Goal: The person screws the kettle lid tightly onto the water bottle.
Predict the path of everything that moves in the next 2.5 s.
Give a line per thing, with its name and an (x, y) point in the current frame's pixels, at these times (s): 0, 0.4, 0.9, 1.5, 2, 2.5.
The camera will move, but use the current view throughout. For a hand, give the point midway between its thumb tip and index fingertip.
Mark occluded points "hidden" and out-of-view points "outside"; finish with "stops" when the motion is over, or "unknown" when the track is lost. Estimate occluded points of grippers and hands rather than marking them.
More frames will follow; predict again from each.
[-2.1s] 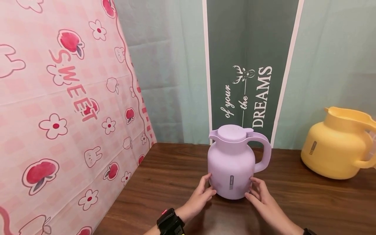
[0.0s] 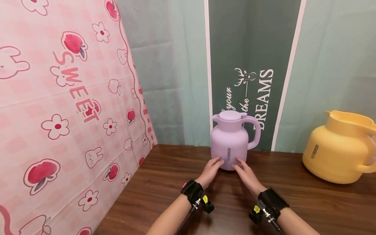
right hand: (240, 163) (239, 162) (238, 160) (238, 159) (246, 159) (267, 158)

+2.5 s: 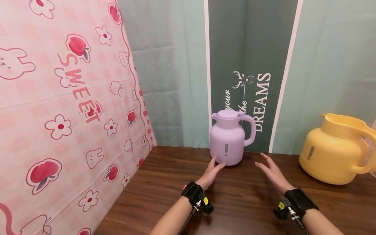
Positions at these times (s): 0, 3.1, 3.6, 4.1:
yellow thermos kettle: (335, 150) (337, 155) (326, 160) (312, 166)
left hand: (224, 160) (259, 193) (259, 190) (256, 187)
right hand: (265, 159) (373, 161) unknown

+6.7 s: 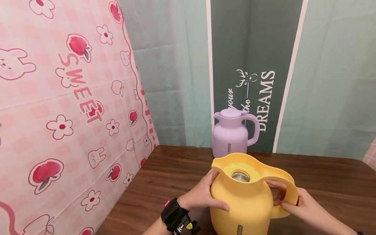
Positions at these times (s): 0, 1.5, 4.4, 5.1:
left hand: (235, 190) (228, 188) stops

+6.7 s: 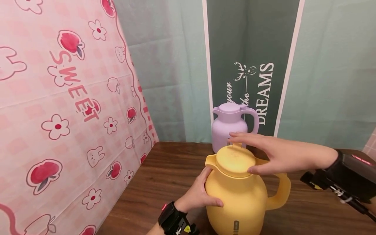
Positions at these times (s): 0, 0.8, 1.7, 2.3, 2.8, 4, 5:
right hand: (243, 157) (240, 159) (238, 160) (236, 164) (234, 165) (237, 165) (231, 165)

